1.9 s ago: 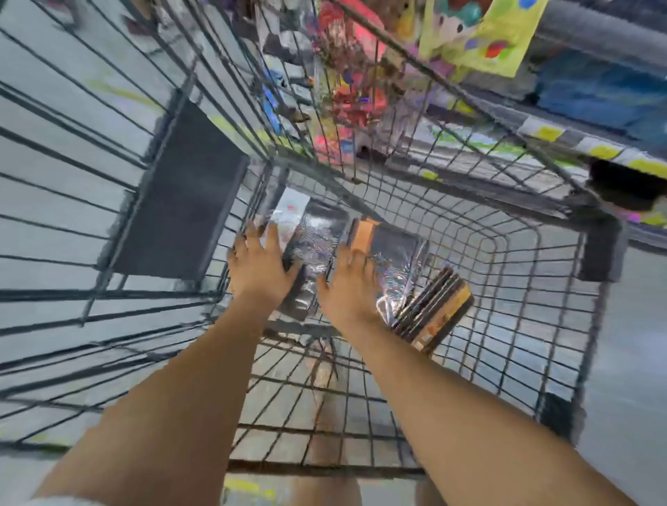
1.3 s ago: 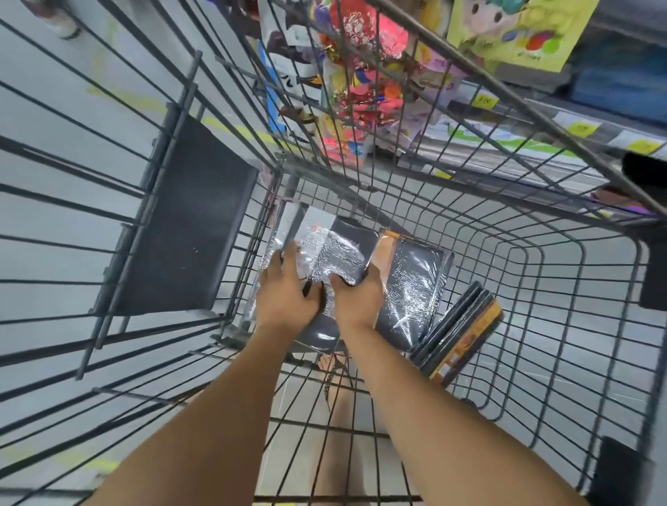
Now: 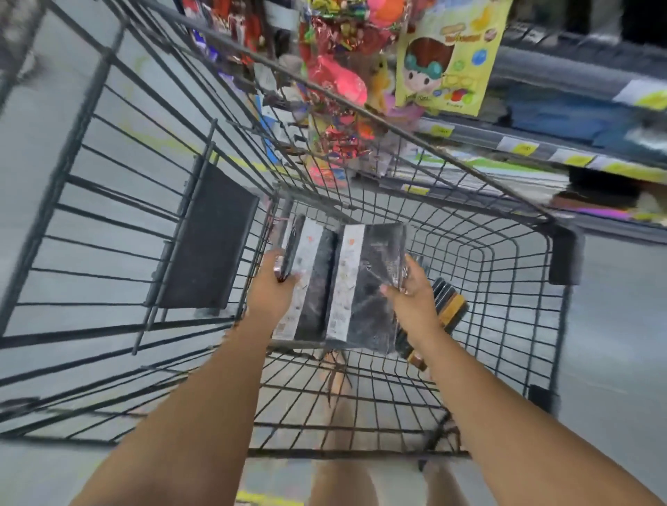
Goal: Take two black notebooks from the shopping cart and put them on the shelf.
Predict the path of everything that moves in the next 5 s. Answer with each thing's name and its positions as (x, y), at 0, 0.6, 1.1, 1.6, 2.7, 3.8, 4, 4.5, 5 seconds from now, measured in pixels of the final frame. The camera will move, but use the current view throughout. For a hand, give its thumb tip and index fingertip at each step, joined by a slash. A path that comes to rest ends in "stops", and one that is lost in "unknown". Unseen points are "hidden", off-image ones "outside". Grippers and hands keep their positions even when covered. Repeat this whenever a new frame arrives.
black notebook with white label: (365, 286) (623, 360) outside outside outside outside outside outside outside
black notebook with white label: (306, 282) (438, 321) outside outside (622, 144) (591, 145) (594, 140) (663, 110) outside
left hand: (298, 274)/(286, 255) (421, 308)/(378, 264) outside outside (611, 119)/(594, 103) (590, 122)/(562, 108) (591, 115)/(566, 100) (636, 90)/(622, 76) (660, 121)/(621, 95)
right hand: (381, 289)/(404, 254) outside outside outside outside outside outside outside outside

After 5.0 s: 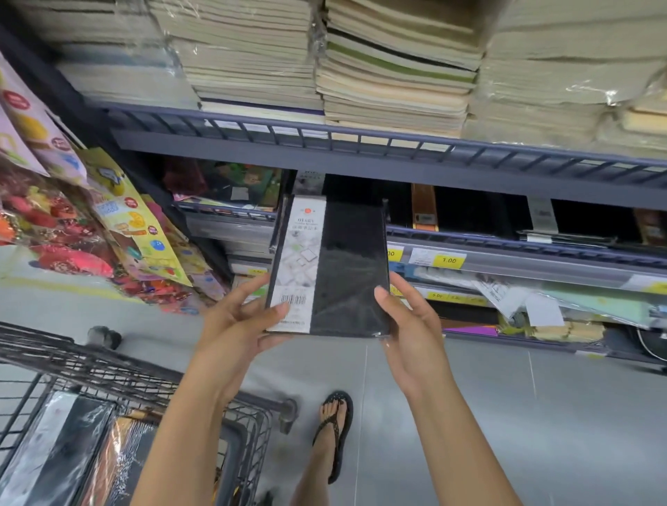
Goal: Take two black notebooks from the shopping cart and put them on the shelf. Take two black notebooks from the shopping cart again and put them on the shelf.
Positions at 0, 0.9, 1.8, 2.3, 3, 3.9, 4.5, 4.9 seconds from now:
black notebook with white label: (329, 266) (323, 218) (325, 202) stops
black notebook with white label: (57, 452) (57, 452) (57, 452) (57, 452) (57, 452) (66, 460) (4, 484) (62, 473)
left hand: (284, 311)/(276, 276) (303, 252)/(284, 218) (288, 264)/(244, 243) outside/(172, 461) outside (41, 487)/(17, 452) outside (6, 463)/(27, 441)
right hand: (374, 295)/(381, 269) (339, 262)/(373, 228) (344, 274)/(377, 264) outside/(314, 465) outside outside/(94, 463) outside/(52, 460) (65, 494)/(80, 471)

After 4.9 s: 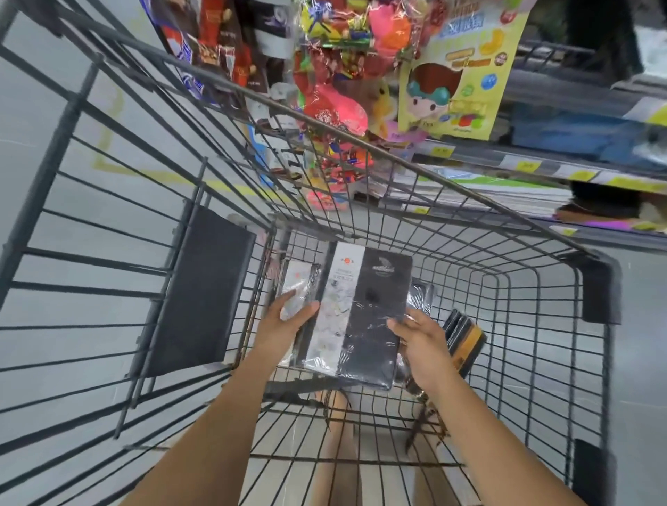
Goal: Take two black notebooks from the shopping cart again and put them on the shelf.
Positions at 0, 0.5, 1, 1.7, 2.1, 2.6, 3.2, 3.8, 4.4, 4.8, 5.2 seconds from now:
black notebook with white label: (357, 313) (375, 308) (378, 315) (471, 351) outside outside outside outside outside outside outside
black notebook with white label: (299, 292) (312, 312) (313, 319) (315, 328) (480, 377) outside outside outside outside outside outside
left hand: (318, 302)/(300, 291) (313, 307)/(279, 289) (309, 327)/(283, 310) (287, 322)/(266, 286) (445, 362)/(409, 309) outside outside (649, 171)/(628, 150) (656, 175)/outside (661, 161)/outside (660, 154)/outside
right hand: (386, 324)/(389, 308) (400, 319)/(411, 300) (404, 325)/(416, 308) (491, 352)/(504, 321) outside outside outside outside outside outside outside

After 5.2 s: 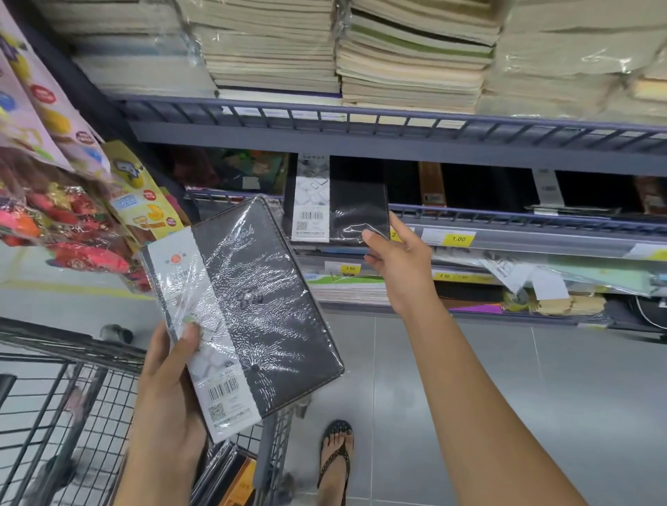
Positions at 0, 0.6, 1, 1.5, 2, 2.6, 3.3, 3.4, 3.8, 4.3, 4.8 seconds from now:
black notebook with white label: (339, 198) (341, 192) (344, 174) (344, 174) (344, 174) hidden hidden hidden hidden hidden hidden
black notebook with white label: (243, 316) (257, 313) (276, 299) (332, 257) (333, 270) (345, 221) (339, 204) (340, 204) (338, 194) stops
left hand: (202, 325)/(202, 327) (217, 322)/(216, 311) (232, 306)/(224, 277) (286, 246)/(288, 226) (303, 299)/(289, 285) (332, 286)/(296, 232) (327, 241)/(281, 209) (327, 243)/(282, 212) (324, 233)/(290, 203) (315, 254)/(261, 225) outside/(307, 437)
right hand: (362, 234)/(387, 213) (363, 231)/(385, 212) (381, 232)/(405, 221) (384, 301)/(391, 262) (379, 309)/(387, 277) (360, 266)/(389, 229) (350, 248)/(388, 206) (354, 248)/(388, 207) (351, 228)/(390, 196) (368, 254)/(412, 230) outside/(474, 441)

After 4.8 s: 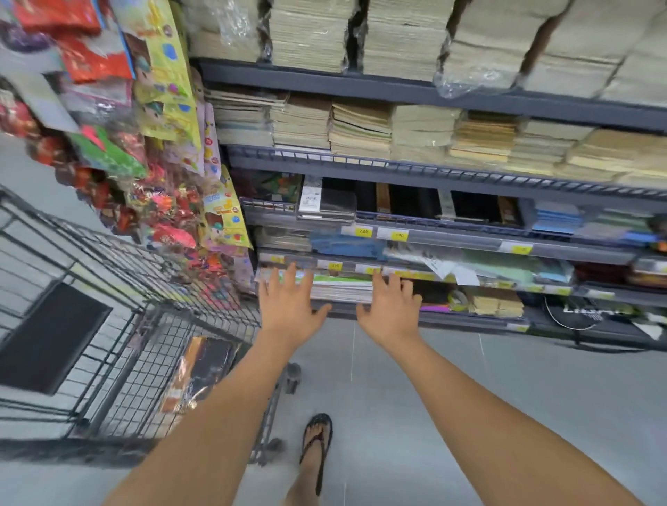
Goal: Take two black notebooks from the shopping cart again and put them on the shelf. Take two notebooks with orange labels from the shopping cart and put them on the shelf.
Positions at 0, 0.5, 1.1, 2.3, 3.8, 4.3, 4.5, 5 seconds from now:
black notebook with orange label: (198, 373) (198, 373) (198, 373) (196, 350) (180, 321) (336, 326) (405, 330) (454, 280)
black notebook with orange label: hidden hidden hidden hidden (132, 316) (248, 318) (301, 324) (362, 295)
left hand: (329, 302)/(309, 270) (245, 370)/(232, 338) (188, 368)/(181, 341) (181, 339)/(183, 340) (111, 312)/(118, 305) (229, 316)/(224, 304) (281, 318)/(264, 305) (347, 296)/(343, 285)
right hand: (360, 305)/(377, 276) (253, 369)/(273, 336) (191, 367)/(214, 350) (196, 361)/(206, 357) (209, 343)/(214, 341) (358, 340)/(357, 334) (420, 340)/(416, 334) (458, 291)/(457, 285)

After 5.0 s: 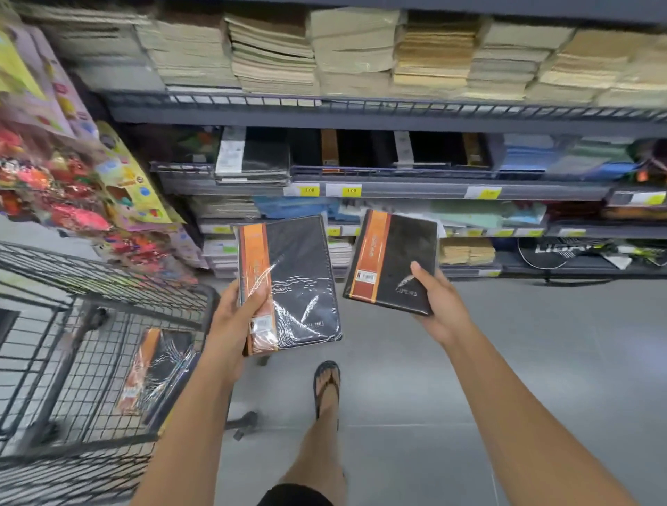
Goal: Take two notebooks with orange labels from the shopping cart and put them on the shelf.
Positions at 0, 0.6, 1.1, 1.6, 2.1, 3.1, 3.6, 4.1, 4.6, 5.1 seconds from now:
black notebook with orange label: (393, 261) (376, 170) (372, 153) (361, 146) (374, 122) (374, 122) hidden hidden hidden hidden
black notebook with orange label: (289, 284) (322, 230) (333, 227) (328, 222) (342, 215) (353, 176) (351, 166) (346, 161) stops
left hand: (266, 289)/(264, 273) (310, 227)/(303, 221) (327, 226)/(316, 223) (319, 223)/(311, 216) (331, 216)/(325, 210) (352, 200)/(335, 180) (351, 188)/(333, 174) (341, 177)/(321, 167) (341, 180)/(313, 174) (315, 255)/(287, 228)
right hand: (409, 265)/(408, 256) (376, 187)/(375, 188) (374, 187)/(381, 176) (365, 174)/(372, 166) (375, 176)/(375, 177) (376, 199)/(375, 178) (363, 187)/(374, 171) (357, 179)/(372, 164) (365, 186)/(381, 172) (343, 261)/(354, 232)

